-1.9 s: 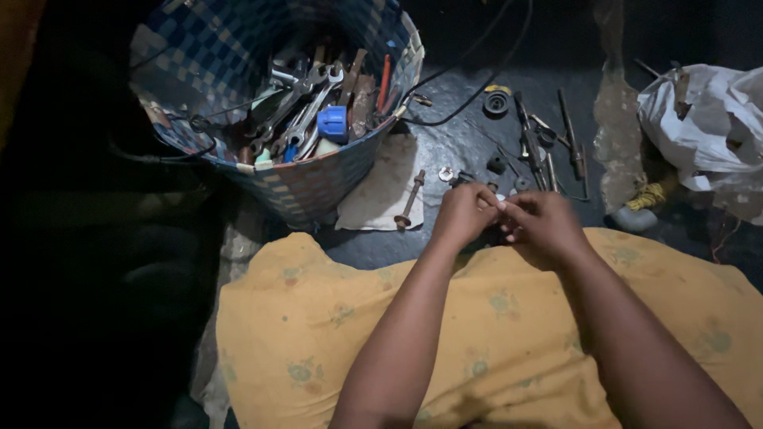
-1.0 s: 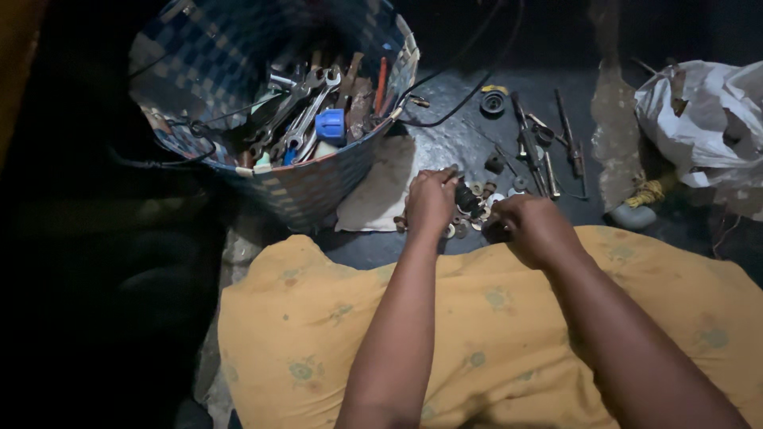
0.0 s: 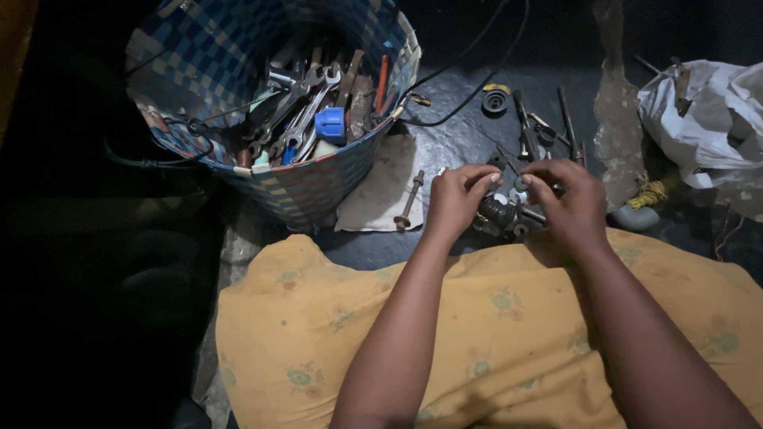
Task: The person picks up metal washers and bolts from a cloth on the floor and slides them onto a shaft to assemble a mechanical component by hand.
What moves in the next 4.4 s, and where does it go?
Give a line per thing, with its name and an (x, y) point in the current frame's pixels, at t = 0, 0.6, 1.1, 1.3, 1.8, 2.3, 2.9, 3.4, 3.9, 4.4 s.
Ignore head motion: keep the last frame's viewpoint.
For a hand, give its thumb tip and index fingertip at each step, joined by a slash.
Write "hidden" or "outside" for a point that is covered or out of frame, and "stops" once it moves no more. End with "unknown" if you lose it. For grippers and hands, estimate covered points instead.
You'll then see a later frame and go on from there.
bundle of dark washers on a wire loop: (497, 213) (502, 217) (500, 218) (501, 218) (501, 219) (503, 220) (501, 228) (497, 231) stops
left hand: (495, 176)/(494, 171) (498, 183)/(501, 178) (496, 182)/(497, 178) (498, 183)/(500, 180) (498, 183)/(500, 180) (499, 183)/(502, 179) (497, 197)/(501, 198) (497, 195)/(500, 201) (497, 198)/(503, 203) (500, 196)/(504, 206)
right hand: (526, 180)/(525, 172) (514, 190)/(515, 182) (516, 190)/(516, 183) (517, 190)/(517, 182) (518, 191)/(517, 183) (516, 189)/(518, 179) (513, 201)/(507, 181) (517, 205)/(505, 185) (513, 207)/(510, 190) (521, 207)/(511, 183)

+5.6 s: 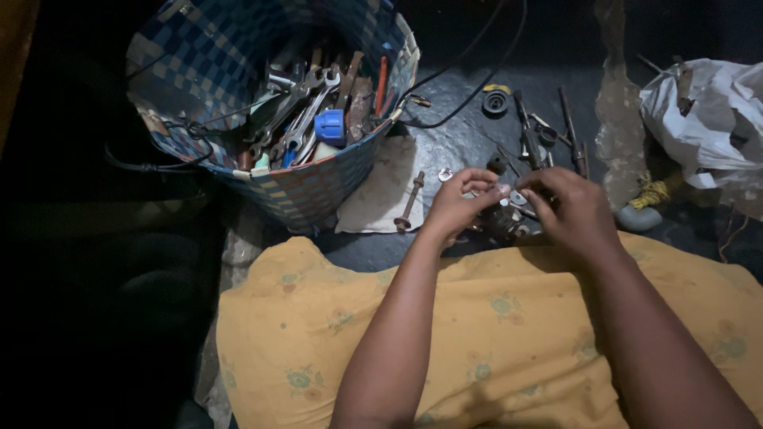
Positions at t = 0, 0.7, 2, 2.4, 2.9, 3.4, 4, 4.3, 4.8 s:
bundle of dark washers on a wire loop: (498, 220) (500, 213) (504, 213) (506, 215) (503, 215) (482, 166) (431, 186) (408, 194) (375, 207)
left hand: (504, 191)/(495, 184) (502, 195)/(499, 165) (500, 184)/(488, 154) (501, 179)/(503, 157) (504, 189)/(503, 180) (461, 159)/(462, 153) (389, 189)/(386, 191) (415, 176)/(407, 166) (434, 194)/(416, 169)
right hand: (526, 194)/(523, 180) (525, 196)/(522, 183) (519, 198)/(517, 185) (519, 199)/(518, 177) (526, 197)/(526, 185) (560, 202)/(547, 188) (545, 236)/(543, 205) (549, 212)/(539, 169) (532, 188)/(516, 166)

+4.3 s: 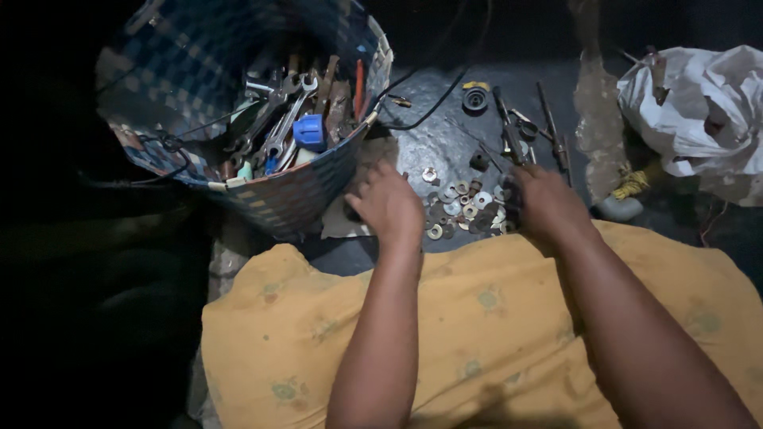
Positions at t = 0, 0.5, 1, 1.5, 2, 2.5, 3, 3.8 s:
bundle of dark washers on a wire loop: (384, 198) (352, 212) stops
thin dark wire: hidden hidden (499, 161) (459, 170) (460, 181) (457, 178) (459, 176) (469, 168)
left hand: (392, 180)/(384, 170) (412, 197)/(394, 173) (410, 185)/(398, 164) (457, 166)/(465, 161) (456, 172)/(457, 155) (445, 164)/(456, 161) (454, 170)/(454, 172) (448, 173)/(452, 171)
right hand: (524, 211)/(513, 169) (509, 187)/(493, 166) (506, 166)/(501, 152) (477, 181)/(474, 174) (481, 184)/(471, 173) (469, 185)/(463, 170) (472, 191)/(464, 179) (516, 175)/(502, 163)

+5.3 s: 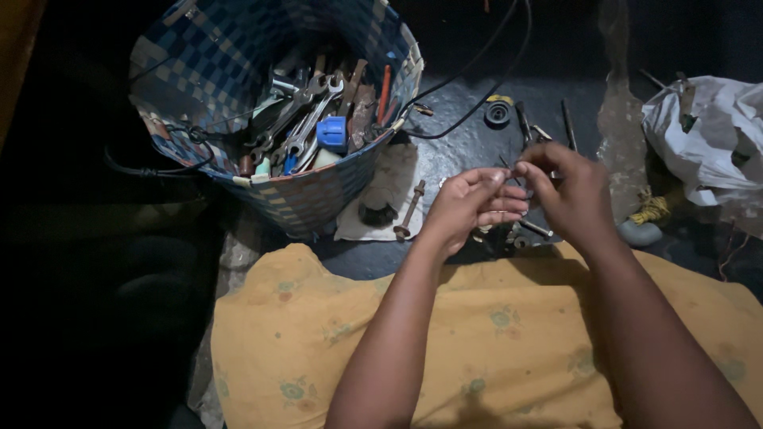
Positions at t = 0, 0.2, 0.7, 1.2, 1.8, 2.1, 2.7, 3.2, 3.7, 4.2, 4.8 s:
thin dark wire: (513, 178) (514, 179) (510, 169) (506, 175) (506, 178) (504, 172) (507, 164) (499, 180) (506, 206) (501, 185) (509, 194)
left hand: (493, 174)/(510, 176) (502, 179)/(511, 176) (508, 189)/(504, 150) (505, 197)/(515, 150) (503, 190)/(511, 181) (497, 174)/(505, 181) (484, 166)/(496, 181) (498, 187)/(489, 169) (496, 198)/(490, 197) (484, 167)/(510, 208) (510, 201)/(510, 209)
right hand: (522, 167)/(523, 161) (523, 167)/(521, 162) (517, 166)/(512, 157) (512, 171)/(512, 163) (527, 169)/(524, 159) (522, 170)/(517, 157) (530, 171)/(529, 161) (504, 187)/(506, 179) (518, 217)/(513, 209) (517, 195)/(514, 181) (514, 195)/(512, 185)

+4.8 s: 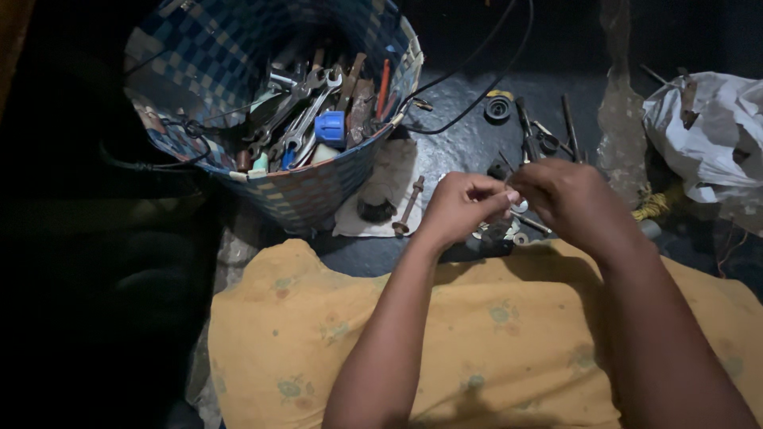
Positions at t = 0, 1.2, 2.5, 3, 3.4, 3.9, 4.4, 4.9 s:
thin dark wire: (510, 191) (511, 185) (464, 243) (456, 239) (450, 236) (449, 202) (490, 171) (530, 163)
left hand: (511, 197)/(511, 205) (515, 195)/(521, 194) (496, 167)/(492, 195) (498, 172)/(485, 190) (439, 142)/(435, 171) (393, 141)/(407, 164) (442, 143)/(455, 156) (509, 183)/(525, 180)
right hand: (516, 191)/(514, 182) (515, 174)/(523, 172) (502, 183)/(499, 196) (508, 183)/(499, 197) (501, 200)/(488, 214) (478, 228)/(457, 198) (517, 187)/(513, 183) (565, 148)/(567, 123)

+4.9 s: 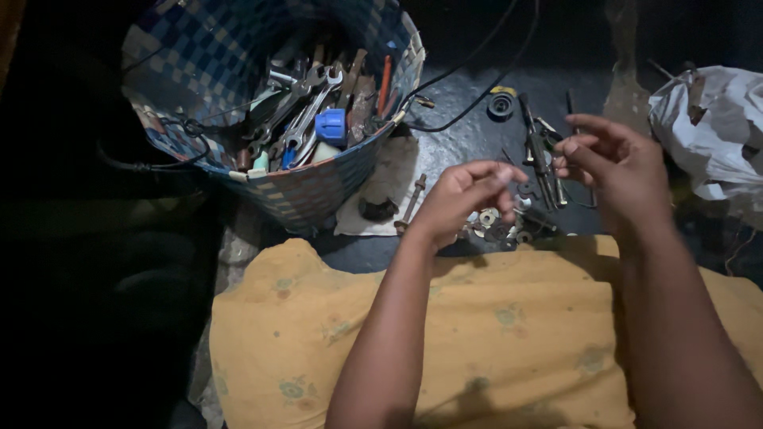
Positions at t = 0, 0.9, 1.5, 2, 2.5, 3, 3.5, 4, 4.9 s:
thin dark wire: (534, 161) (514, 158) (534, 178) (524, 240) (514, 243) (509, 242) (506, 241) (499, 239) (504, 247)
small metal washer: hidden hidden hidden hidden hidden (471, 200) (475, 202) (491, 200) (512, 223)
left hand: (512, 181)/(528, 178) (471, 148)/(488, 166) (465, 166)/(472, 169) (434, 204)/(437, 197) (445, 205)/(444, 203) (479, 202)/(475, 196) (476, 199)/(474, 203) (493, 201)/(490, 203) (439, 207)/(441, 206)
right hand: (569, 145)/(572, 120) (552, 164)/(531, 148) (548, 174)/(535, 174) (532, 216)/(524, 210) (539, 228)/(520, 221) (526, 220)/(514, 214) (521, 211)/(510, 203) (497, 205)/(503, 200) (515, 216)/(511, 230)

